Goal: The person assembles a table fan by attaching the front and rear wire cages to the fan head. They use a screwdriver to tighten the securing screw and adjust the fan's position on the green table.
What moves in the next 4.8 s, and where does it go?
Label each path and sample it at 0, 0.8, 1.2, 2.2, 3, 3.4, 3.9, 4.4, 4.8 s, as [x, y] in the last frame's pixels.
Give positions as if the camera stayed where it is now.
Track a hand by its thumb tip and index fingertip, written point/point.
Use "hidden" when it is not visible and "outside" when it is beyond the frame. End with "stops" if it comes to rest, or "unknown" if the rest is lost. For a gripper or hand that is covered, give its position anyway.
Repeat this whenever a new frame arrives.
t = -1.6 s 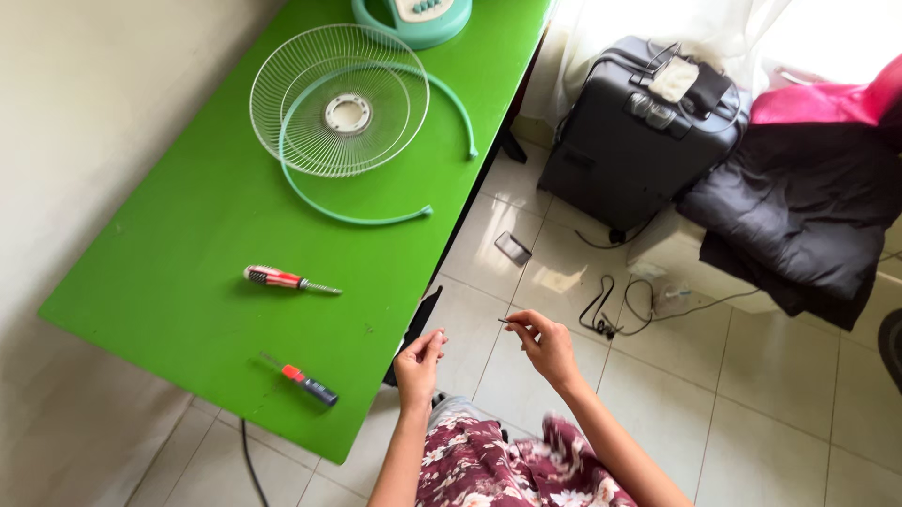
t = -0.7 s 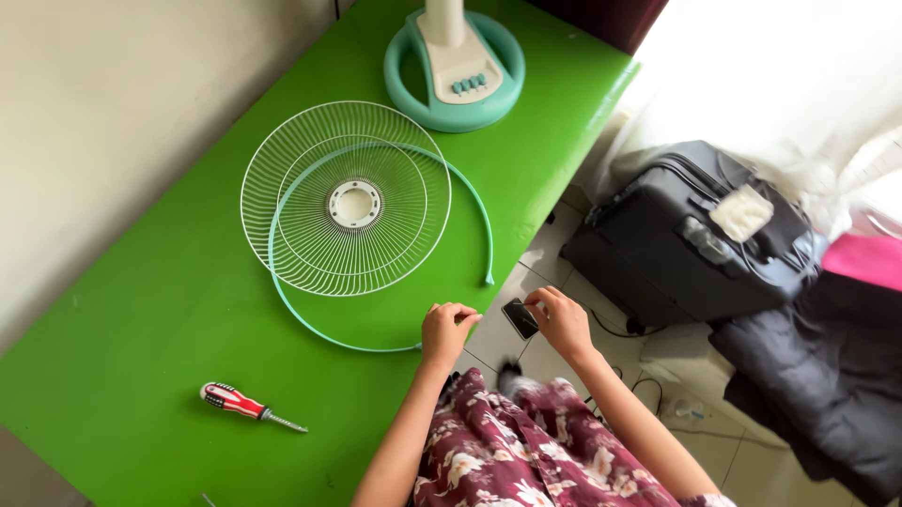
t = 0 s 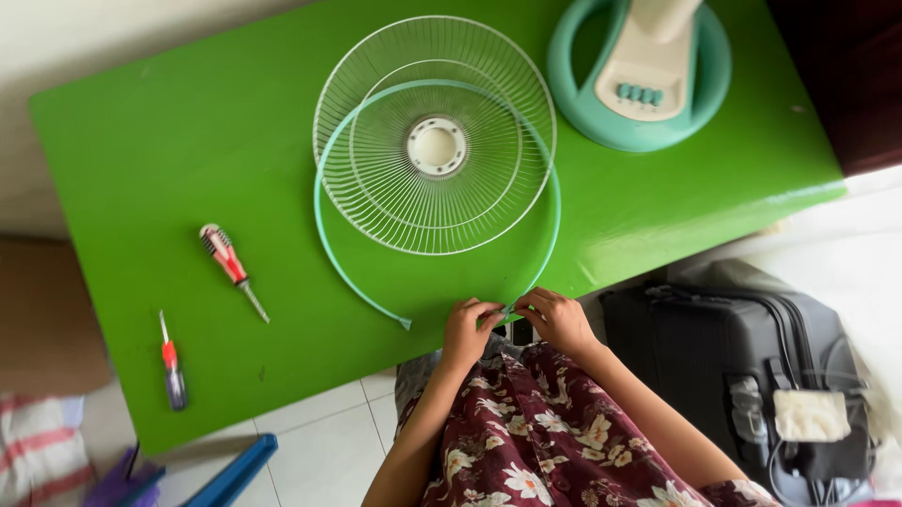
teal plastic rim ring: [426, 82] [391, 95] [383, 110] [417, 111] [439, 141] [454, 130] [458, 126] [455, 115] [440, 115]
small dark securing screw: [509, 310] [485, 305] [469, 319] [409, 325] [392, 330] [423, 305] [465, 281] [477, 269] [479, 266]
left hand: [502, 314]/[500, 305] [477, 305]/[478, 290] [460, 312]/[459, 304] [315, 314]/[336, 292] [376, 327]/[381, 310] [411, 309]/[413, 291] [453, 289]/[451, 265] [470, 281]/[466, 267] [464, 280]/[457, 259]
right hand: [521, 312]/[521, 306] [499, 312]/[504, 305] [473, 331]/[470, 296] [426, 331]/[421, 320] [415, 336]/[399, 324] [450, 311]/[433, 296] [484, 287]/[473, 272] [495, 276]/[481, 260] [493, 272]/[481, 258]

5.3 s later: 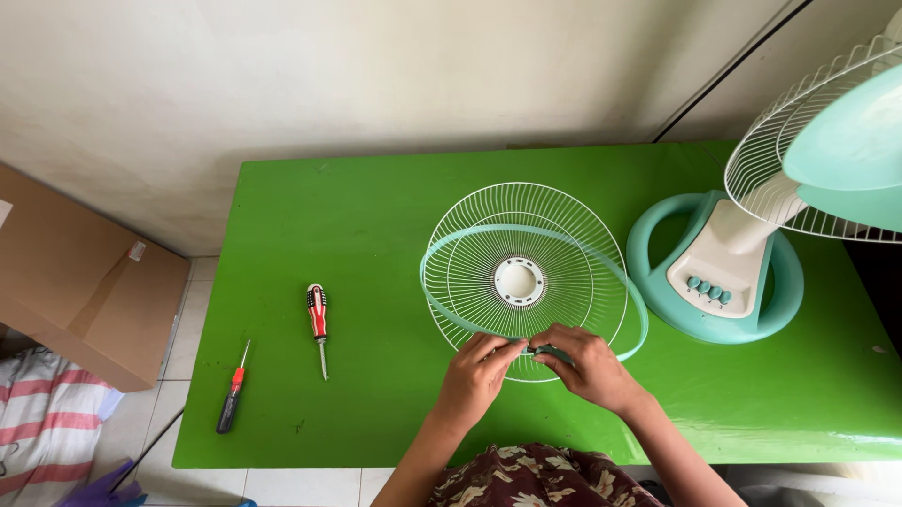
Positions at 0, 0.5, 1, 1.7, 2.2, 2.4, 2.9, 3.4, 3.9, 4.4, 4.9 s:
teal plastic rim ring: [526, 228] [505, 212] [529, 182] [610, 172] [619, 204] [606, 214] [542, 259] [508, 263] [501, 281] [451, 309] [424, 313]
small dark securing screw: [531, 349] [535, 342] [554, 338] [614, 388] [622, 412] [604, 421] [556, 419] [563, 423] [590, 392] [572, 376] [532, 388]
left hand: [514, 358]/[524, 341] [516, 339]/[514, 328] [531, 339]/[533, 316] [603, 379]/[607, 364] [611, 400]/[628, 378] [588, 413]/[601, 389] [535, 418]/[544, 399] [542, 419]/[544, 403] [579, 398]/[579, 385] [570, 396]/[567, 383] [524, 428]/[498, 386]
right hand: [536, 360]/[533, 343] [538, 353]/[538, 338] [560, 351]/[563, 337] [614, 401]/[625, 386] [622, 422]/[633, 407] [606, 433]/[614, 417] [558, 434]/[562, 420] [566, 439]/[569, 427] [597, 405]/[597, 391] [585, 386]/[575, 370] [543, 397]/[533, 382]

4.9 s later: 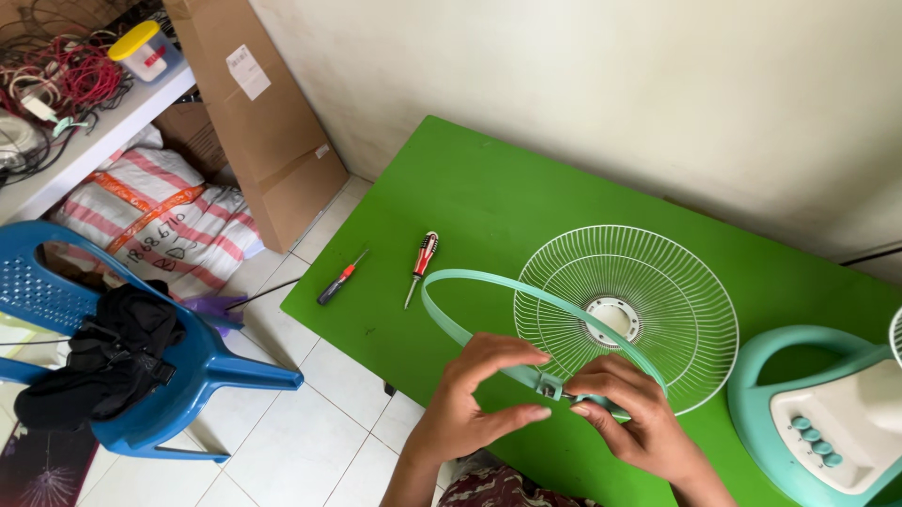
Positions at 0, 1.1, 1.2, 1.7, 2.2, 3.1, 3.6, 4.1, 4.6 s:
teal plastic rim ring: [510, 283] [421, 278] [426, 276] [450, 262] [462, 257] [476, 263] [478, 267] [496, 251] [580, 289]
small dark securing screw: [567, 396] [493, 373] [493, 375] [493, 386] [509, 382] [516, 388] [518, 389] [517, 395] [536, 421]
left hand: [543, 413]/[540, 366] [462, 379]/[459, 363] [455, 387]/[454, 372] [463, 380]/[466, 365] [470, 380]/[478, 375] [481, 394]/[498, 349] [486, 395]/[508, 334] [494, 391]/[516, 345] [501, 435]/[530, 391]
right hand: [572, 409]/[571, 390] [504, 389]/[503, 364] [501, 389]/[511, 359] [507, 397]/[498, 381] [520, 392]/[515, 379] [523, 398]/[523, 385] [527, 399]/[528, 388] [520, 406]/[523, 395] [537, 438]/[543, 421]

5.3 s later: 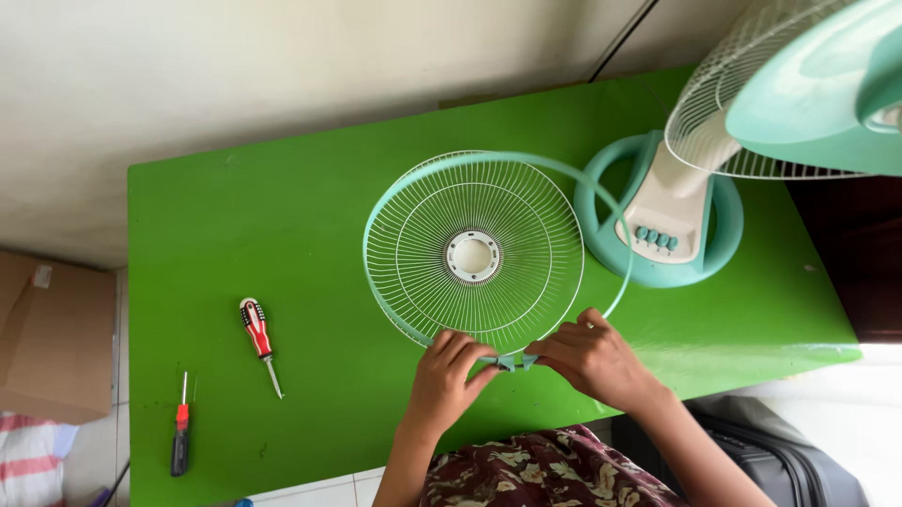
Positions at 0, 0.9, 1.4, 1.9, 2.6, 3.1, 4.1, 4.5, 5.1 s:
white wire front fan cage: [474, 255] [481, 239] [478, 241] [478, 235] [497, 373] [488, 351] [513, 325] [534, 336] [562, 309]
teal plastic rim ring: [493, 156] [468, 149] [474, 143] [476, 151] [465, 282] [501, 257] [526, 228] [551, 236] [561, 230]
left hand: [498, 371]/[488, 357] [450, 350]/[466, 341] [452, 354]/[466, 343] [454, 319]/[463, 309] [425, 298]/[436, 278] [401, 281]/[400, 281] [392, 267]/[397, 278] [412, 297]/[405, 299] [498, 276]/[464, 276]
right hand: [541, 362]/[532, 350] [537, 342]/[541, 336] [551, 331]/[539, 328] [557, 301]/[548, 296] [528, 298]/[507, 262] [556, 286]/[556, 267] [601, 258]/[616, 257] [631, 279]/[634, 272] [698, 271]/[686, 278]

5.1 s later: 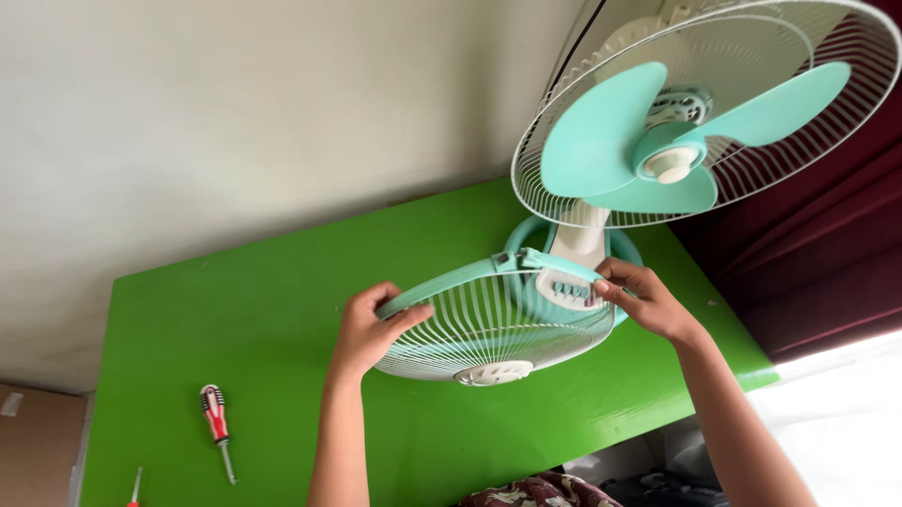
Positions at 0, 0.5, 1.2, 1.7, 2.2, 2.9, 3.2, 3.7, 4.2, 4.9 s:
white wire front fan cage: [493, 335] [528, 318] [528, 305] [496, 331] [470, 353] [475, 378] [481, 381] [512, 338] [558, 307] [649, 208]
teal plastic rim ring: [479, 269] [514, 241] [515, 216] [476, 255] [452, 275] [481, 319] [497, 310] [520, 274] [571, 212] [678, 73]
left hand: [430, 311]/[405, 318] [493, 273]/[473, 278] [400, 311]/[393, 295] [349, 368]/[357, 348] [321, 393]/[332, 367] [479, 343]/[459, 302] [444, 323]/[439, 314] [413, 295]/[399, 284] [414, 255]/[408, 248] [484, 156]/[465, 139]
right hand: [598, 286]/[596, 295] [606, 277]/[609, 278] [663, 238]/[655, 250] [619, 261]/[617, 272] [579, 284]/[569, 273] [492, 337]/[500, 311] [564, 344]/[560, 312] [659, 308]/[653, 296] [746, 281]/[727, 266] [863, 160]/[852, 160]

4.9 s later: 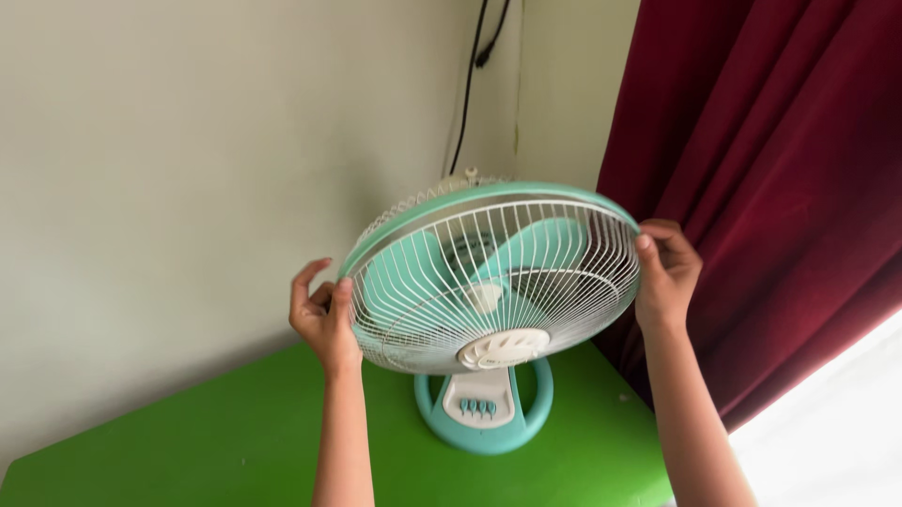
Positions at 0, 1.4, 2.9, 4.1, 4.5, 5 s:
white wire front fan cage: [496, 296] [486, 290] [406, 398] [350, 454] [358, 479] outside
teal plastic rim ring: [486, 192] [479, 187] [388, 275] [342, 339] [345, 359] [379, 393]
left hand: [347, 276]/[332, 264] [337, 242]/[344, 247] [214, 377]/[208, 398] [96, 454]/[107, 466] [110, 468]/[115, 481] [172, 505]/[188, 495]
right hand: [637, 233]/[635, 233] [619, 238]/[618, 239] [555, 307]/[552, 307] [516, 346]/[510, 332] [535, 364]/[536, 358] [593, 394]/[576, 434]

